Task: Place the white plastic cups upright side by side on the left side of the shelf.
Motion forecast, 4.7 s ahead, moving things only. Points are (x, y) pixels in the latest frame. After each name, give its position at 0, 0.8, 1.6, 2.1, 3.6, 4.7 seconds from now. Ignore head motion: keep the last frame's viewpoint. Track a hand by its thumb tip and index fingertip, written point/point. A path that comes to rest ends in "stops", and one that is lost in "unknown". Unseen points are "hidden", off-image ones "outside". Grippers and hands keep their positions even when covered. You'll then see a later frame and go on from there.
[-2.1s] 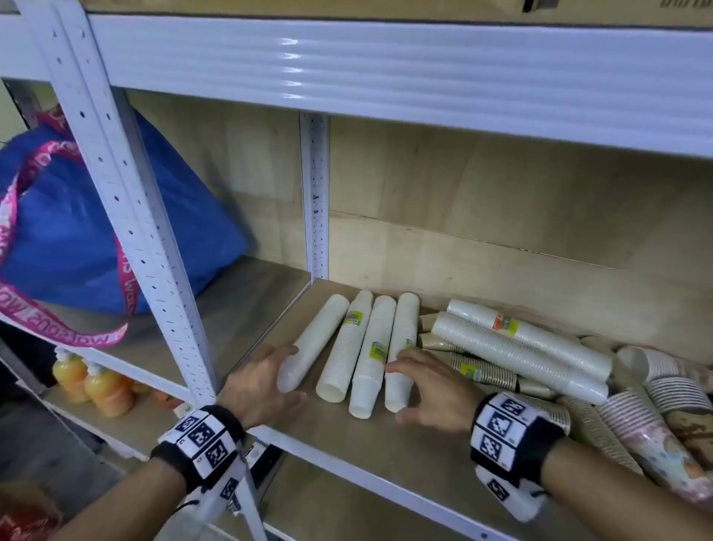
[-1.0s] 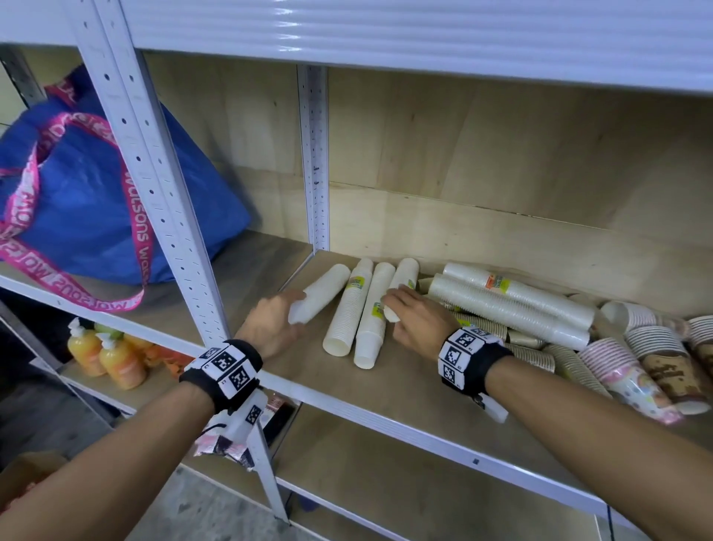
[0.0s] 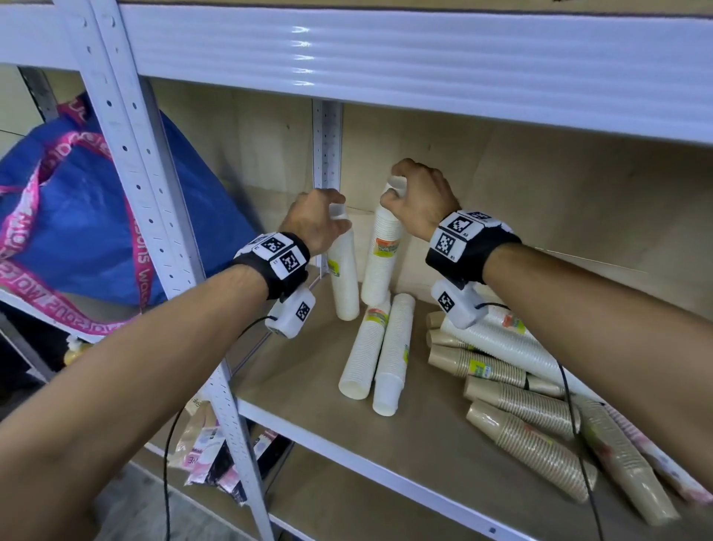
white plastic cup stack: (342, 265) (326, 259) stops
white plastic cup stack: (383, 244) (353, 259) stops
white plastic cup stack: (364, 349) (364, 349) (364, 349) (364, 349) (368, 343) (355, 332)
left hand: (349, 220)/(341, 197) (342, 205)/(333, 195) (338, 209)/(330, 193) (340, 199)/(329, 177) (377, 367)/(368, 324) (335, 367)/(344, 334)
right hand: (390, 189)/(395, 174) (355, 209)/(354, 197) (355, 209)/(357, 194) (365, 221)/(378, 188) (401, 383)/(382, 348) (380, 369)/(366, 344)

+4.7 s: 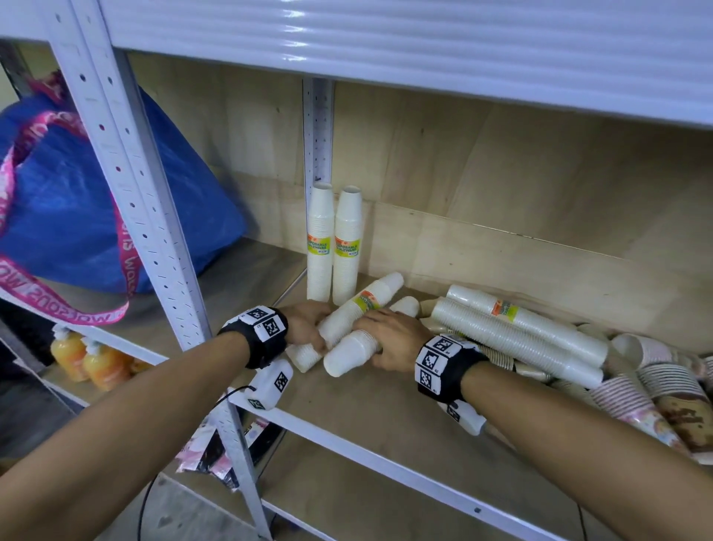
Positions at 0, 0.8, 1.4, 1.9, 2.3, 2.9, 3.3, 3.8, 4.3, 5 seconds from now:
white plastic cup stack: (345, 320) (339, 280) (339, 284) (339, 284) (327, 269) (315, 264) (317, 262) (315, 255) stops
white plastic cup stack: (370, 338) (375, 280) (371, 289) (371, 288) (358, 272) (343, 268) stops
white plastic cup stack: (516, 342) (516, 342) (516, 342) (516, 342) (516, 342) (516, 342) (516, 342) (516, 342) (516, 342) (547, 347)
white plastic cup stack: (526, 323) (526, 323) (526, 323) (526, 323) (526, 323) (526, 323) (526, 323) (526, 323) (526, 323) (550, 327)
left hand: (326, 355)/(334, 322) (342, 337)/(339, 295) (350, 310)/(340, 275) (359, 232)/(349, 218) (344, 216)/(338, 205) (323, 213)/(316, 202) (328, 200)/(318, 182) (400, 178)/(392, 151) (493, 274)/(494, 244) (489, 342)/(501, 316)
right hand: (370, 356)/(356, 332) (364, 273)/(382, 256) (366, 260)/(383, 247) (365, 237)/(379, 233) (356, 224)/(365, 216) (338, 223)/(346, 211) (344, 215)/(358, 200) (421, 220)/(437, 204) (533, 287)/(549, 271) (577, 349)/(576, 323)

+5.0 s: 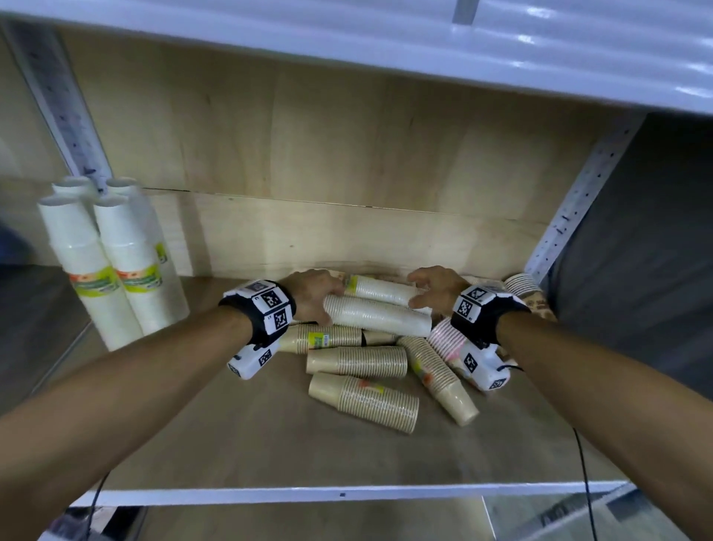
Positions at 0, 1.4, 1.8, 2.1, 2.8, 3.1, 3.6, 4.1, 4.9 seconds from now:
white plastic cup stack: (375, 316) (315, 252) (214, 234) (157, 281) (169, 333) (154, 346) (80, 414) (59, 429) (48, 434)
white plastic cup stack: (384, 291) (370, 237) (326, 210) (244, 243) (236, 318) (227, 327) (211, 343) (202, 350) (197, 354)
left hand: (332, 322)/(342, 291) (291, 296)/(290, 259) (247, 285)/(237, 237) (221, 319)/(212, 268) (214, 374)/(213, 325) (208, 364)/(212, 317) (177, 262)/(186, 223) (190, 256)/(194, 232) (183, 262)/(181, 237)
right hand: (409, 306)/(407, 280) (408, 280)/(409, 263) (322, 275)/(333, 249) (249, 321)/(267, 287) (238, 387)/(246, 341) (224, 379)/(238, 332) (219, 256)/(232, 220) (212, 245)/(218, 229) (206, 251)/(213, 235)

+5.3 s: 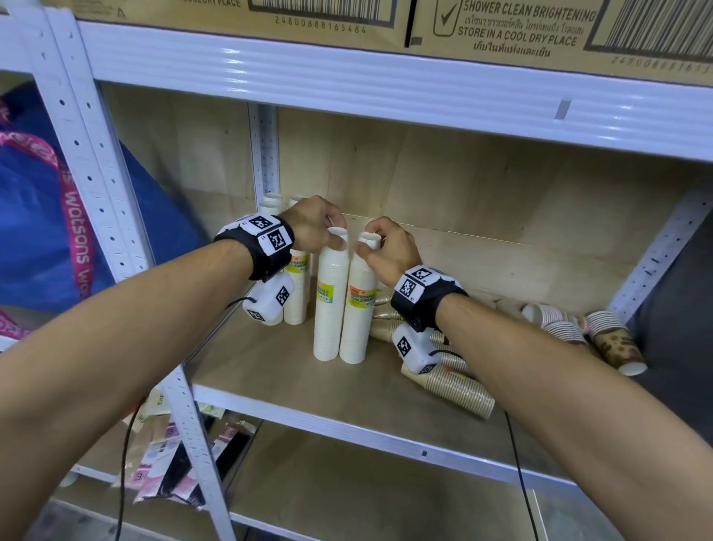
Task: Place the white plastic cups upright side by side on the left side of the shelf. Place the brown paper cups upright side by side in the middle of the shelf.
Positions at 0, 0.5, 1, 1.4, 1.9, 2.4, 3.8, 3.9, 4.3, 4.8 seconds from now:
white plastic cup stack: (330, 294) (330, 294) (328, 294) (293, 276) (259, 278) (260, 275) stops
white plastic cup stack: (360, 297) (360, 297) (358, 296) (324, 277) (290, 278) stops
left hand: (348, 245)/(345, 233) (345, 246)/(350, 226) (342, 245)/(341, 233) (303, 224)/(302, 214) (264, 227)/(266, 213) (270, 214)/(270, 201) (384, 328)/(392, 315) (380, 333)/(389, 320) (375, 341)/(386, 320) (377, 343)/(385, 322)
right hand: (357, 243)/(363, 235) (356, 243)/(364, 234) (355, 240)/(361, 229) (320, 221)/(328, 215) (282, 228)/(290, 221) (283, 221)/(292, 207) (419, 375)/(429, 360) (419, 379)/(429, 364) (416, 389)/(424, 367) (414, 391)/(419, 369)

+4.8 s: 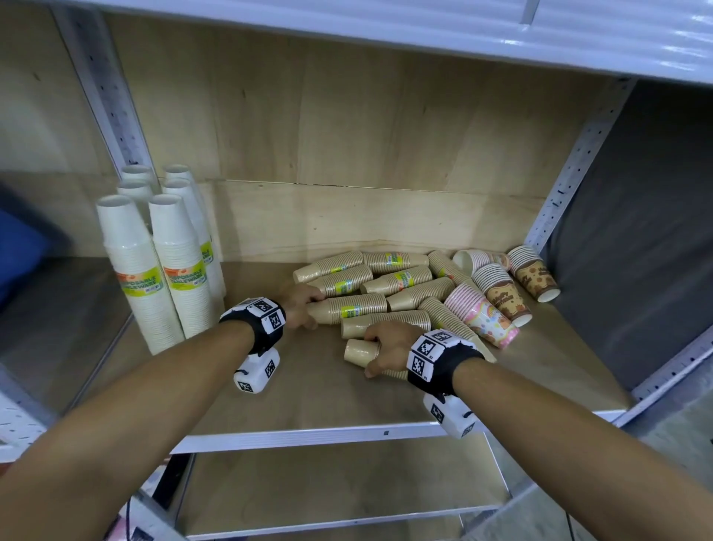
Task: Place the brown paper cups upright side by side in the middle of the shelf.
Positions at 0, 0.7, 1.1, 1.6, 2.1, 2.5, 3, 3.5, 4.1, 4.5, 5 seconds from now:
brown paper cup stack: (348, 308) (338, 285) (308, 254) (266, 255) (258, 266) (263, 266) (262, 264) stops
brown paper cup stack: (387, 359) (372, 317) (339, 284) (309, 254) (288, 256) stops
left hand: (315, 327)/(320, 300) (330, 266)/(333, 252) (299, 228)/(305, 211) (253, 220)/(265, 207) (238, 243)/(252, 230) (244, 246)/(256, 230) (244, 240)/(250, 226) (243, 239)/(250, 229) (244, 243)/(253, 235) (250, 230)/(256, 207) (325, 248)/(323, 225)
right hand: (365, 373)/(366, 345) (354, 309)/(355, 287) (326, 275)/(332, 255) (292, 252)/(300, 227) (276, 253)/(280, 228) (270, 262)/(276, 239) (271, 244)/(264, 229) (273, 242)/(265, 226) (277, 241)/(275, 238) (282, 235)/(279, 215) (330, 274)/(330, 261)

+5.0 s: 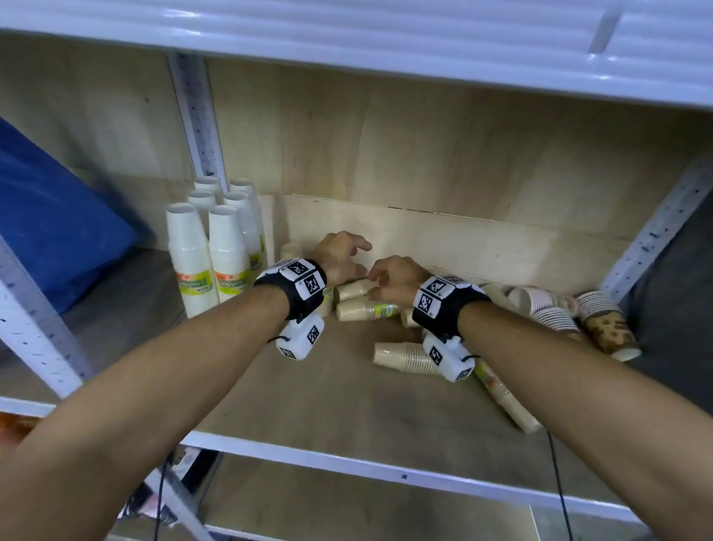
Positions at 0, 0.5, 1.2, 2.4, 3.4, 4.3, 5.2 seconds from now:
brown paper cup stack: (370, 309) (383, 305) (383, 307) (363, 312) (365, 313) (364, 314) (319, 311)
brown paper cup stack: (416, 358) (415, 359) (416, 363) (394, 315) (394, 316) (393, 315) (355, 311)
left hand: (367, 269)/(368, 245) (362, 313)/(367, 290) (354, 323)/(366, 296) (371, 289)/(376, 268) (381, 279)/(380, 266) (382, 277)/(379, 267) (336, 274)/(336, 261)
right hand: (368, 296)/(370, 282) (394, 358)/(397, 332) (396, 382)/(395, 353) (387, 303)/(402, 285) (388, 281)/(400, 262) (390, 280)/(399, 262) (352, 279)/(352, 265)

